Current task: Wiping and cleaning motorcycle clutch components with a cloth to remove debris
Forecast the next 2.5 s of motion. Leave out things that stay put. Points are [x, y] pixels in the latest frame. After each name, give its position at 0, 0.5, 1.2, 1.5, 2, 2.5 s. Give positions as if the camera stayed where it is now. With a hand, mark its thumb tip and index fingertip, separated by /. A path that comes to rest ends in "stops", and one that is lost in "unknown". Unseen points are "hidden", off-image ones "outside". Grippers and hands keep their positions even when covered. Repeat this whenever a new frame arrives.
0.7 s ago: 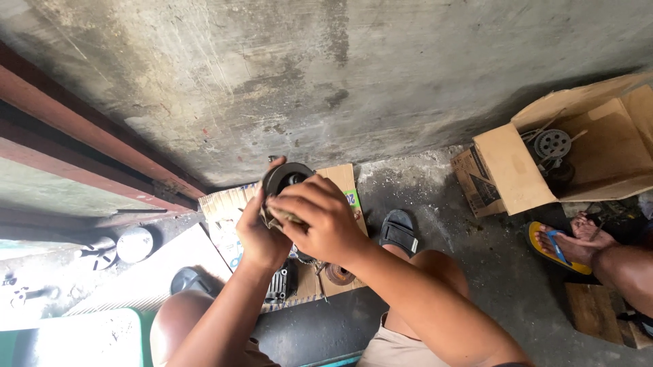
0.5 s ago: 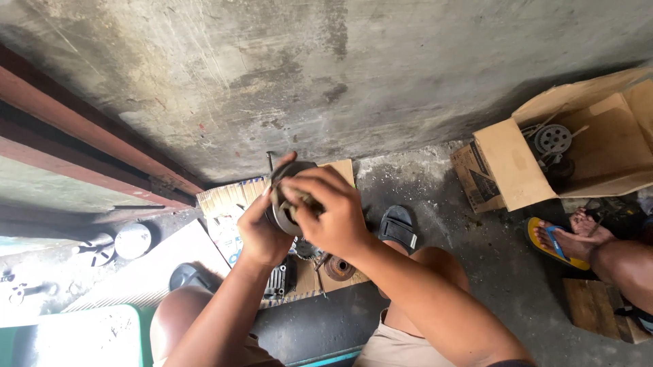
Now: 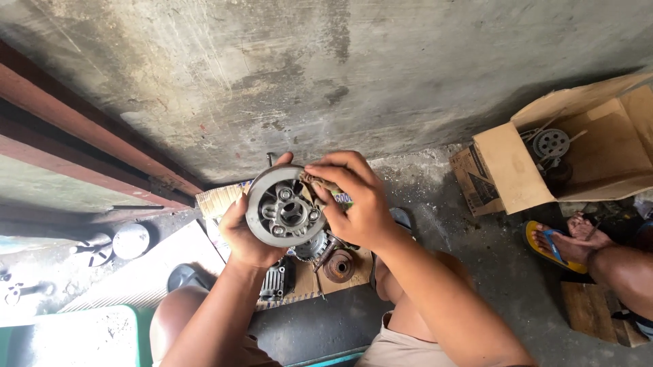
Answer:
round metal clutch hub: [288, 206] [247, 197] [267, 197] stops
dirty brown rag: [318, 189] [315, 212] [295, 208] [295, 221] [290, 206] [304, 207]
left hand: [242, 200]/[284, 159] [191, 195]/[239, 141] [232, 206]/[262, 151] [231, 199]/[258, 149] [233, 197]/[257, 147] [238, 194]/[262, 146]
right hand: [320, 185]/[309, 171] [310, 213]/[302, 201] [290, 201]/[284, 191] [289, 219]/[284, 209] [290, 200]/[281, 191] [301, 199]/[293, 192]

